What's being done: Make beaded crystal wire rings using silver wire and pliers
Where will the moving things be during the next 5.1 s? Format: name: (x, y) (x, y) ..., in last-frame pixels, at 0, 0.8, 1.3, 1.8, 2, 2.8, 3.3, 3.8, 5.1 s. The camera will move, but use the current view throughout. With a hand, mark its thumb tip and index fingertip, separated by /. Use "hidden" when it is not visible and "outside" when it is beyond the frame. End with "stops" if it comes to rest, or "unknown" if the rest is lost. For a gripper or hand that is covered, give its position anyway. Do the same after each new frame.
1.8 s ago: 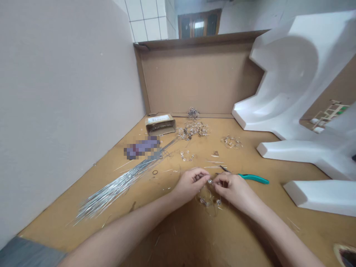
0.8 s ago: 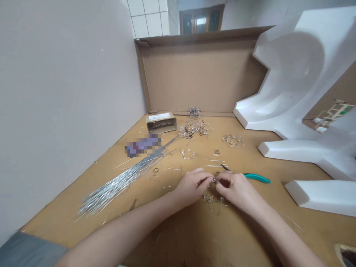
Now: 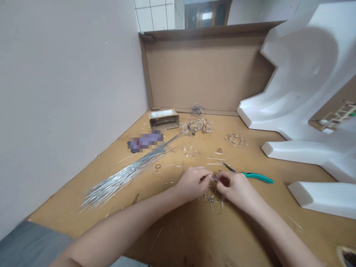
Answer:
left hand: (210, 176)/(212, 184) (211, 177)/(212, 179) (211, 176)/(210, 177) (212, 179)/(211, 183) (214, 179)/(215, 182) (212, 175)/(212, 175) (211, 174)/(210, 171) (212, 179)/(211, 180) (213, 172)/(212, 175)
right hand: (221, 182)/(217, 185) (221, 182)/(216, 185) (221, 181)/(212, 181) (219, 181)/(215, 179) (219, 182)/(214, 186) (221, 186)/(220, 192) (222, 186)/(219, 190) (218, 186)/(218, 191) (213, 182)/(214, 189)

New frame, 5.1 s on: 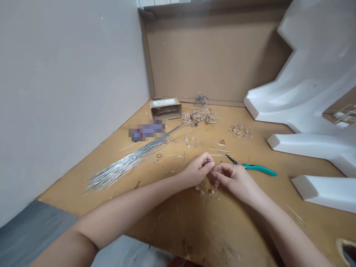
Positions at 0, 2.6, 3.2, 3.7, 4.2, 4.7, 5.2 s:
beaded crystal wire ring: (208, 186) (207, 194) (208, 195) (208, 195) (213, 191) (219, 190) (220, 191)
teal-handled pliers: (249, 167) (248, 198) (249, 200) (251, 202) (257, 209) (260, 211) (263, 207)
left hand: (215, 163)/(213, 166) (219, 170)/(216, 172) (221, 171)/(217, 172) (222, 172)/(217, 173) (216, 168)/(216, 173) (219, 180)/(220, 178) (221, 182)/(223, 180)
right hand: (213, 173)/(215, 180) (264, 210)/(261, 212) (262, 214)/(260, 216) (264, 215)/(262, 219) (268, 223)/(267, 230) (267, 223)/(265, 227) unknown

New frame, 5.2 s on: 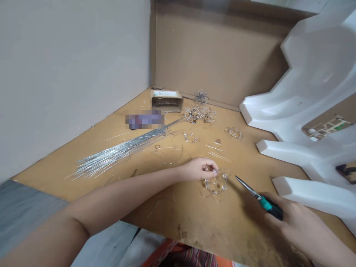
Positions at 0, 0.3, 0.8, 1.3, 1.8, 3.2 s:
beaded crystal wire ring: (215, 184) (213, 188) (214, 188) (215, 189) (216, 190) (217, 192)
teal-handled pliers: (253, 198) (254, 197) (247, 193) (248, 194) (250, 194) (251, 195)
left hand: (218, 176)/(218, 175) (218, 179)/(219, 176) (218, 179)/(219, 176) (219, 179)/(219, 177) (219, 179)/(222, 178) (222, 180)/(222, 181)

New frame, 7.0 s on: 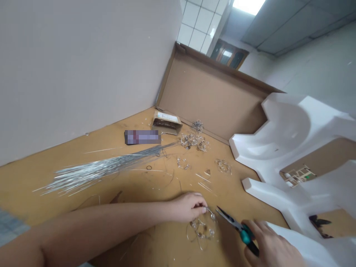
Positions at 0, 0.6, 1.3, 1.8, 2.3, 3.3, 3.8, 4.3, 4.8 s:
beaded crystal wire ring: (202, 226) (200, 213) (201, 214) (202, 215) (200, 223) (202, 213) (202, 211) (203, 215) (201, 214)
teal-handled pliers: (244, 232) (222, 201) (232, 204) stops
left hand: (207, 210)/(207, 212) (200, 200)/(203, 201) (199, 204)/(204, 200) (205, 206)/(205, 203) (207, 207)/(203, 201) (202, 200)/(201, 200) (198, 201)/(199, 199) (197, 201)/(198, 199) (201, 201)/(198, 199)
right hand: (250, 239)/(244, 231) (223, 203)/(224, 199) (213, 201)/(210, 206) (215, 201)/(211, 203) (210, 202)/(206, 202) (210, 206)/(208, 195) (209, 206)/(208, 195) (211, 208)/(211, 205) (210, 208)/(210, 207)

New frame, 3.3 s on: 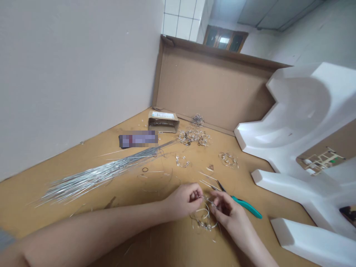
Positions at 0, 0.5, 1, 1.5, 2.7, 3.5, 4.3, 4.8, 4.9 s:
left hand: (202, 201)/(202, 201) (198, 202)/(200, 200) (198, 203)/(199, 200) (202, 202)/(199, 200) (200, 191)/(200, 185) (199, 177)/(204, 179) (212, 178)/(214, 183) (227, 177)/(221, 176) (229, 180)/(223, 178)
right hand: (212, 207)/(210, 195) (211, 208)/(210, 194) (214, 209)/(214, 205) (212, 209)/(213, 207) (220, 174)/(219, 178) (215, 177)/(214, 169) (223, 180)/(220, 183) (230, 179)/(229, 183) (234, 182)/(232, 184)

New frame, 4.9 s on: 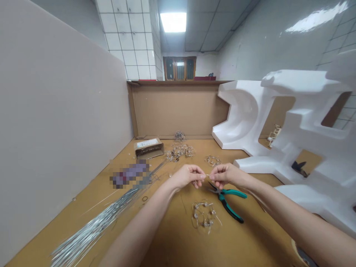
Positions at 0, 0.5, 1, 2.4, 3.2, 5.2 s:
teal-handled pliers: (225, 195) (225, 195) (225, 195) (225, 195) (235, 181) (241, 184)
short thin wire piece: (207, 175) (207, 175) (208, 178) (213, 185) (202, 173) (207, 175)
left hand: (207, 177)/(205, 177) (208, 175)/(206, 176) (206, 175)/(206, 179) (215, 182)/(211, 183) (204, 173)/(203, 176) (210, 175)/(209, 176)
right hand: (211, 177)/(212, 179) (211, 176)/(212, 178) (212, 181)/(212, 181) (218, 189)/(217, 184) (237, 189)/(234, 181) (249, 190)/(247, 188)

